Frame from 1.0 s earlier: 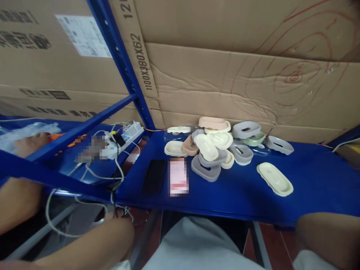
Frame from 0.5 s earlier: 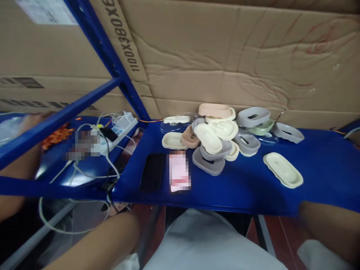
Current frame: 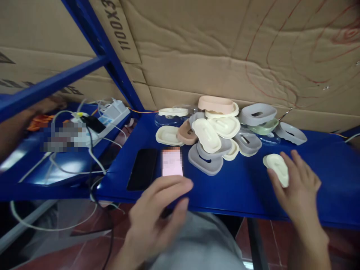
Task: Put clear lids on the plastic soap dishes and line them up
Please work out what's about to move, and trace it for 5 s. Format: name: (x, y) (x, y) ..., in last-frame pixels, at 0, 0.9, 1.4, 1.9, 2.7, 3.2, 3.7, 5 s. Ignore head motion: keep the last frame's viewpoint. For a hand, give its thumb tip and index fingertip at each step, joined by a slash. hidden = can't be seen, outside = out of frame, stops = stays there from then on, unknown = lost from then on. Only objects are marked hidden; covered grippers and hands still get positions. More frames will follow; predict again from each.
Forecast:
cream soap dish base: (277, 169) (266, 171) (270, 174) (272, 173) (202, 204) (217, 200) (214, 187) hidden
grey slotted soap dish: (205, 160) (212, 168) (210, 168) (210, 168) (210, 168) (222, 173) (211, 184) (212, 188)
cream soap dish base: (207, 135) (207, 135) (207, 135) (207, 135) (207, 135) (207, 135) (207, 135) (265, 182)
left hand: (188, 202)/(197, 192) (202, 189)/(214, 182) (180, 237)/(190, 218) (137, 205)/(145, 205) (195, 223)/(198, 217) (202, 215)/(209, 206) (197, 201)/(208, 192) (205, 203)/(208, 196)
right hand: (269, 173)/(278, 157) (263, 183)/(261, 174) (266, 185)/(268, 176) (270, 184)/(283, 174) (228, 202)/(222, 187) (242, 193)/(236, 186) (229, 206)/(223, 199) (275, 202)/(272, 194)

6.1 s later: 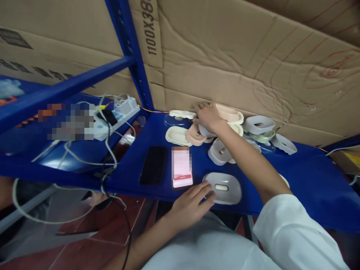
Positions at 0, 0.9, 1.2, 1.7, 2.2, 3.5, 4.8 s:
grey slotted soap dish: (222, 188) (220, 188) (220, 187) (225, 192) (221, 191) (245, 186) (301, 179)
cream soap dish base: (284, 181) (284, 181) (284, 181) (284, 181) (284, 181) (284, 181) (224, 193)
clear plastic lid: (201, 110) (204, 105) (233, 171) (225, 189) (221, 189) (245, 184) (302, 177)
left hand: (210, 201)/(213, 194) (209, 202)/(213, 195) (208, 200)/(213, 192) (210, 202)/(212, 191) (210, 203)/(215, 190) (207, 199)/(213, 190) (213, 207)/(215, 198)
right hand: (193, 118)/(194, 109) (212, 108)/(207, 104) (245, 178)/(240, 169) (225, 203)/(224, 188) (221, 205)/(219, 192) (246, 197)/(257, 183) (229, 168)/(223, 157)

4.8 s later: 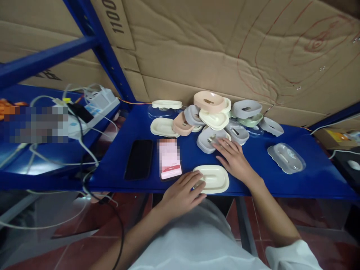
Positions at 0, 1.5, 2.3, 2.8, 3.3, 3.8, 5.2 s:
grey slotted soap dish: (211, 140) (239, 172) (211, 177) (212, 177) (212, 176) (213, 177) (217, 179)
left hand: (205, 194)/(205, 185) (199, 190)/(208, 178) (203, 191)/(206, 186) (204, 190)/(206, 184) (204, 190)/(207, 185) (205, 190)/(208, 185) (203, 191)/(205, 175)
right hand: (219, 155)/(212, 145) (238, 188)/(235, 176) (226, 134)/(231, 125) (230, 136)/(231, 128) (229, 136)/(230, 128) (248, 129)/(244, 124) (218, 194)/(205, 187)

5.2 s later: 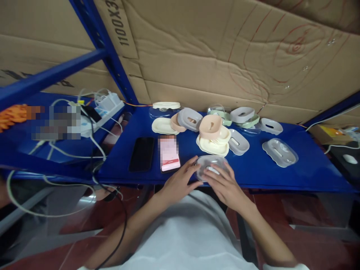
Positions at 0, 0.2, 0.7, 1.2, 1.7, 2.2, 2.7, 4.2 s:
grey slotted soap dish: (212, 170) (211, 169) (210, 170) (252, 168) (268, 156) stops
clear plastic lid: (212, 167) (211, 166) (210, 168) (253, 166) (268, 154) stops
cream soap dish base: (213, 149) (213, 149) (213, 149) (213, 149) (212, 154) (205, 165) hidden hidden
pink slotted soap dish: (210, 127) (210, 127) (210, 127) (210, 127) (211, 129) (234, 145) (209, 164) (210, 167)
left hand: (200, 182)/(202, 168) (203, 182)/(204, 164) (203, 183)/(201, 168) (205, 175)/(209, 161) (205, 167)/(209, 159) (203, 178)/(208, 173) (199, 178)/(204, 166) (201, 179)/(207, 171)
right hand: (214, 184)/(201, 177) (216, 180)/(210, 165) (213, 184)/(208, 169) (250, 179)/(255, 165) (226, 148)/(226, 134) (225, 162)/(225, 150) (208, 182)/(204, 168) (233, 162)/(228, 151)

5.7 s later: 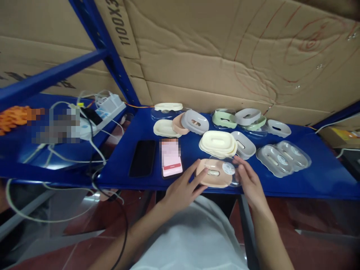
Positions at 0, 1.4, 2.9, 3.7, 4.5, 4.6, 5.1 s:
pink slotted soap dish: (214, 173) (215, 174) hidden (319, 164) stops
clear plastic lid: (225, 170) (216, 171) hidden (321, 162) stops
cream soap dish base: (218, 143) (218, 143) (218, 143) (222, 146) (210, 162) stops
grey slotted soap dish: (195, 121) (195, 121) (195, 121) (195, 121) (199, 124) (204, 131) (210, 163)
left hand: (204, 184)/(207, 167) (204, 185)/(204, 168) (201, 183)/(202, 178) (129, 138)/(132, 136) (192, 132)/(197, 127) (195, 140)/(198, 134) (201, 174)/(205, 169)
right hand: (239, 165)/(233, 158) (216, 189)/(218, 167) unknown

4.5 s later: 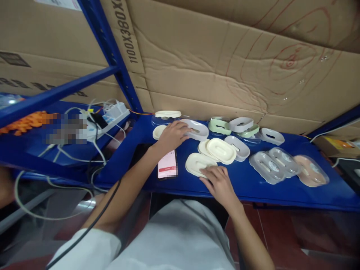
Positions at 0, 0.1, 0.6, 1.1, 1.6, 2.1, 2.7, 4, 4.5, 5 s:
grey slotted soap dish: (195, 130) (198, 136) (203, 166) (203, 170) (204, 170) (204, 169) (204, 169) (239, 170) (281, 173) (331, 178)
clear plastic lid: hidden hidden hidden (182, 114) (199, 127) (200, 130) (203, 130) (241, 167) (282, 171) (332, 176)
pink slotted soap dish: (175, 129) (175, 129) (175, 129) (175, 129) (175, 129) (175, 129) (175, 129) (175, 129) (185, 130) (187, 127)
left hand: (188, 137)/(192, 133) (190, 145)/(193, 139) (194, 178)/(198, 172) (190, 118)/(188, 112) (202, 127)/(204, 127) (198, 130)/(201, 129) (200, 135)/(201, 132) (193, 152)/(196, 144) (181, 139)/(184, 131) (184, 133)/(186, 130)
right hand: (202, 179)/(200, 171) (205, 177)/(204, 166) (209, 184)/(206, 171) (211, 184)/(211, 168) (211, 184)/(211, 170) (211, 184)/(211, 170) (211, 184)/(213, 167) (243, 186)/(257, 172) unknown

